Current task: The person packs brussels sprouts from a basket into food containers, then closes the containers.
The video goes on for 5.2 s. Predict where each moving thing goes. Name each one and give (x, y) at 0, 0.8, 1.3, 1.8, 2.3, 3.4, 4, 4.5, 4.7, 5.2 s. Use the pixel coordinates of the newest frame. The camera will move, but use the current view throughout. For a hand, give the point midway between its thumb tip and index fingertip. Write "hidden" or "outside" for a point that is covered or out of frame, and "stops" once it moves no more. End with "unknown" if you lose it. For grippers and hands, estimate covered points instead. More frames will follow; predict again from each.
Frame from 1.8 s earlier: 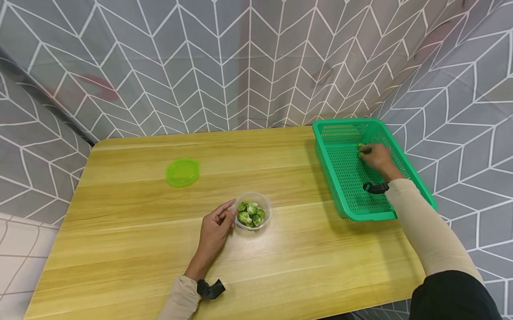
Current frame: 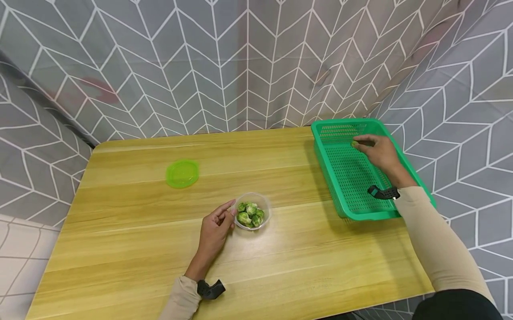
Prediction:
small green brussels sprout: (355, 144) (320, 149) (285, 174) (262, 197) (255, 204) (259, 207) stops
right hand: (354, 141) (319, 148) (285, 174) (260, 198) (252, 205) (258, 205) (300, 172) (338, 146) (349, 143) (359, 145)

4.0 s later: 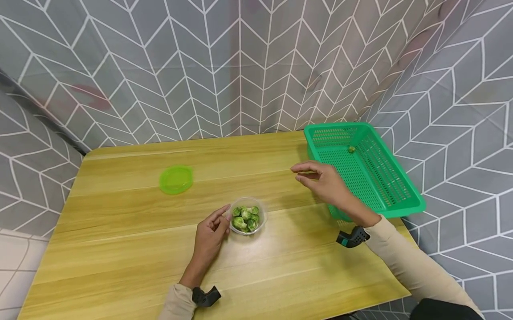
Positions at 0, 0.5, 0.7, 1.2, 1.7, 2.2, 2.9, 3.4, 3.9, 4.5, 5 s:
small green brussels sprout: (351, 149) hidden hidden hidden (352, 147) (351, 148) (350, 147) (349, 146) (340, 147) (326, 146) (298, 159)
right hand: (293, 175) (329, 149) (340, 145) (350, 148) (352, 146) (352, 148) (351, 150) (348, 146) (340, 145) (326, 144) (297, 159)

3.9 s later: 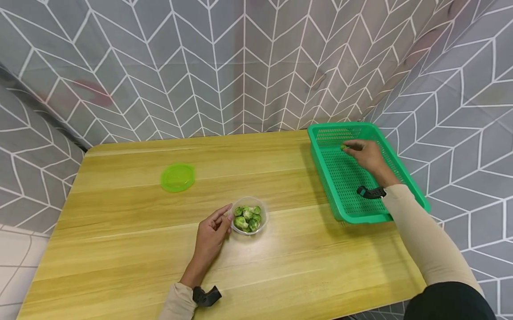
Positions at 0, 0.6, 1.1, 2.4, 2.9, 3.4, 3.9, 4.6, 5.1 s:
small green brussels sprout: (344, 148) (330, 146) (302, 159) (257, 210) (254, 217) (254, 218) hidden hidden hidden
left hand: (229, 211) (230, 212) (230, 212) (229, 212) (229, 213) (229, 214) (210, 204) (151, 179) (157, 180)
right hand: (344, 145) (330, 145) (301, 159) (256, 211) (253, 218) (253, 220) (241, 196) (197, 172) (190, 180)

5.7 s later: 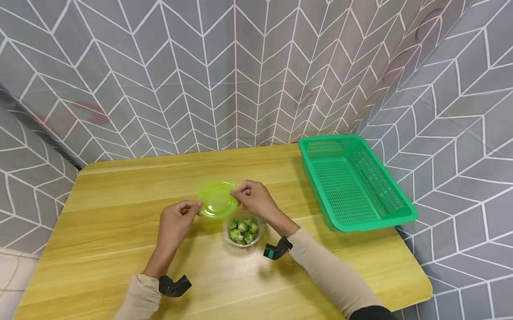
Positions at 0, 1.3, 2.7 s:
round lime-green plastic lid: (218, 200) (244, 226) (244, 226)
left hand: (198, 208) (224, 234) (225, 236)
right hand: (230, 196) (256, 219) (255, 219)

